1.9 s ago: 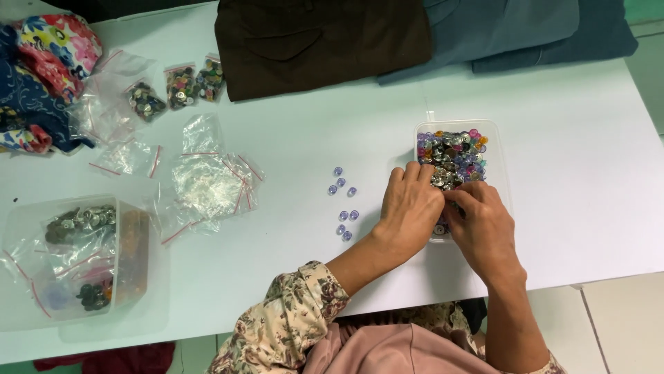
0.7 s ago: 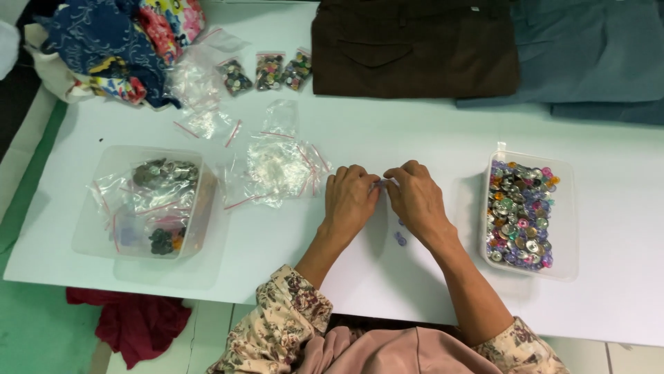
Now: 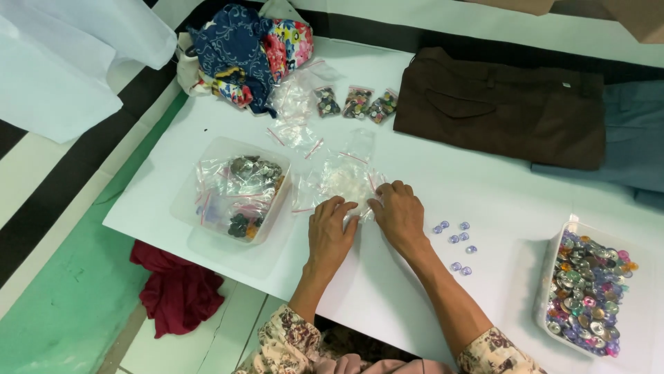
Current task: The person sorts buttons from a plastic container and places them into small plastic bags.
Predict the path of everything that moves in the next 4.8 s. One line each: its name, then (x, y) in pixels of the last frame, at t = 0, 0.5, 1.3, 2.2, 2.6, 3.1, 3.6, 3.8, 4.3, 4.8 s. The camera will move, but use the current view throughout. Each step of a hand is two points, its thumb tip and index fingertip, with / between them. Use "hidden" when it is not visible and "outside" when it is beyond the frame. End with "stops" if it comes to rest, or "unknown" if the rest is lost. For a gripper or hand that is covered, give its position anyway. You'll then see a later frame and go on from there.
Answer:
small clear zip bag with red seal: (365, 206) (382, 215) (409, 296) (412, 304) (399, 288) (399, 287) (409, 287) (407, 283) stops
pair of purple buttons: (461, 269) (461, 269) (461, 269) (461, 269) (461, 269) (461, 269) (461, 269) (461, 269) (432, 273) hidden
left hand: (356, 216)/(355, 206) (378, 221)/(379, 210) (408, 283)/(402, 289) (426, 336)/(429, 290) (413, 317)/(411, 272) (415, 313)/(411, 272) (424, 313)/(421, 272) (420, 308)/(419, 265) stops
right hand: (375, 201)/(381, 195) (393, 215)/(393, 224) (409, 305)/(409, 293) (455, 328)/(447, 319) (454, 293)/(458, 274) (435, 285)/(431, 274) (465, 282)/(465, 269) (479, 270)/(483, 262) (429, 277)/(428, 269) (427, 289)/(426, 272)

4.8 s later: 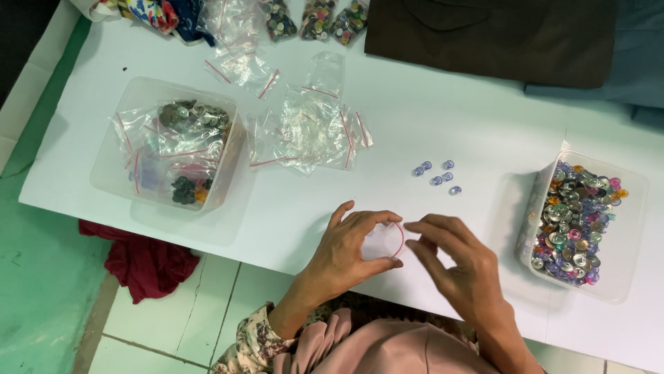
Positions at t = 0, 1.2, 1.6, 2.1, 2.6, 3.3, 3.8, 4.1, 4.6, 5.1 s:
small clear zip bag with red seal: (383, 240) (386, 241) (387, 241) (384, 241) (386, 241) (378, 237) (392, 204) (421, 180) (406, 173) (427, 163)
pair of purple buttons: (452, 184) (431, 218) hidden hidden hidden hidden hidden hidden hidden hidden
pair of purple buttons: (443, 172) (443, 172) (443, 172) (431, 189) (414, 228) hidden hidden hidden hidden hidden
pair of purple buttons: (422, 168) (422, 168) (422, 168) (422, 168) (422, 168) (405, 177) (433, 172) hidden hidden hidden
left hand: (400, 267)/(398, 222) (403, 266)/(400, 223) (403, 265)/(402, 220) (401, 264)/(399, 218) (402, 265)/(399, 222) (395, 259)/(391, 215) (409, 227)/(406, 182) (437, 210)/(442, 163) (407, 155)/(430, 144) (405, 155)/(413, 129)
right hand: (410, 246)/(408, 227) (433, 226)/(427, 214) (443, 192)/(447, 172) (435, 195)/(434, 187) (414, 238)/(407, 221) (403, 181)/(403, 172) (435, 174)/(433, 167) (450, 178)/(445, 167) (417, 183)/(421, 162) (431, 173)/(432, 169)

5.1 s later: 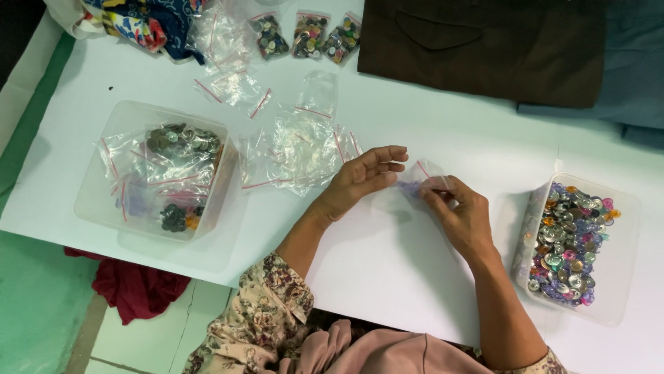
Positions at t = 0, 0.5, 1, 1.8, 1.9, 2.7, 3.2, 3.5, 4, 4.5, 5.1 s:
left hand: (396, 179)/(404, 151) (407, 207)/(412, 164) (407, 187)/(407, 183) (408, 190)/(406, 187) (407, 192)/(404, 189) (410, 197)/(406, 194) (410, 196)/(406, 195) (413, 197)/(408, 195) (411, 193)/(406, 196) (412, 194)/(409, 192) (417, 198)/(413, 192)
right hand: (423, 194)/(424, 190) (418, 201)/(423, 190) (415, 196)/(418, 194) (415, 198)/(416, 198) (416, 198)/(416, 201) (421, 192)/(422, 198) (417, 195)/(418, 198) (419, 195)/(421, 201) (417, 197)/(420, 200) (417, 196)/(420, 200) (426, 190)/(427, 187)

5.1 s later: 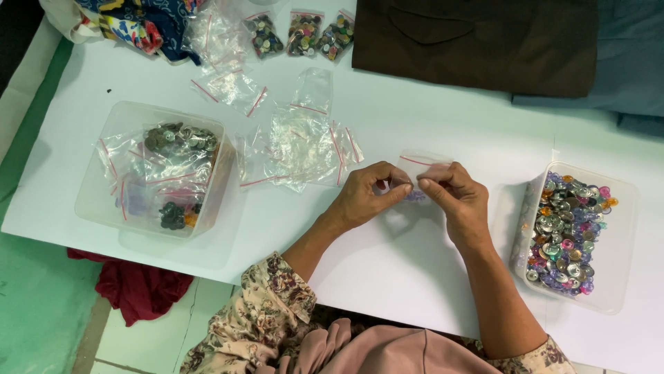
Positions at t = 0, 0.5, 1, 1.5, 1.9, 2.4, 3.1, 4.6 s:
small clear zip bag with red seal: (421, 179) (421, 180) (428, 192) (416, 182) (414, 187) (413, 187) (416, 193) (287, 210)
left hand: (411, 189)/(407, 184) (413, 194)/(410, 191) (421, 207)/(415, 201) (408, 181)/(406, 176) (403, 177)/(402, 173) (407, 183)/(405, 181) (412, 194)/(409, 191) (275, 230)/(270, 205)
right hand: (419, 182)/(421, 179) (435, 177)/(435, 173) (418, 189)/(419, 179) (411, 190)/(413, 189) (409, 196)/(411, 191) (419, 186)/(421, 179) (424, 186)/(422, 183) (301, 187)/(299, 185)

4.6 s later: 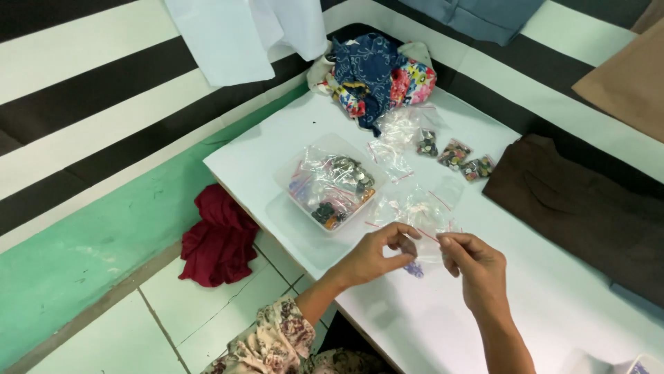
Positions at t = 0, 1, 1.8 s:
small clear zip bag with red seal: (421, 250) (350, 178) (350, 178)
left hand: (412, 257)/(420, 238) (422, 221)/(433, 219) outside
right hand: (443, 241)/(438, 239) (443, 268)/(442, 253) outside

